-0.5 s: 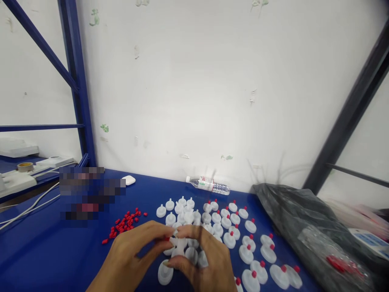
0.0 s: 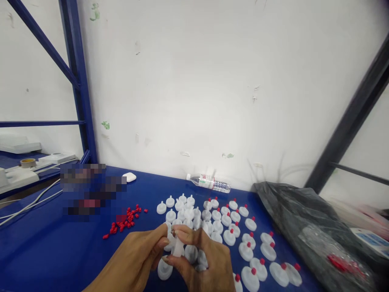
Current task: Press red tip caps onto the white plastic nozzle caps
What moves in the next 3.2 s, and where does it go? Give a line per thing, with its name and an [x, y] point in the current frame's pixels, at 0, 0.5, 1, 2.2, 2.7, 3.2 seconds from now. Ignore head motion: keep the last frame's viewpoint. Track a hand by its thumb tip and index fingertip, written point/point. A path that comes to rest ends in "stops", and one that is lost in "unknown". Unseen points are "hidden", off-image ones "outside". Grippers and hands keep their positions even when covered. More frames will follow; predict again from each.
white plastic nozzle cap: [177, 246] [183, 240] [234, 235] hidden hidden hidden
white plastic nozzle cap: hidden hidden [218, 263] [218, 263] [218, 271] [210, 244]
red tip cap: hidden [174, 234] [229, 229] hidden hidden hidden
right hand: [163, 261]/[175, 240] [183, 243]/[178, 224] [229, 230]/[230, 230] [223, 250]/[221, 248] [222, 265]/[221, 259] [206, 244]/[206, 243]

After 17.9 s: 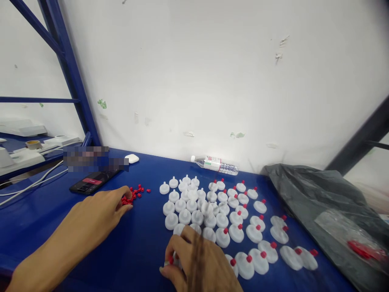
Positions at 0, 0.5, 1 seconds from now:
white plastic nozzle cap: [208, 236] [208, 236] [207, 223]
right hand: [165, 271]/[167, 262] [222, 231]/[213, 226] [218, 220]/[210, 223]

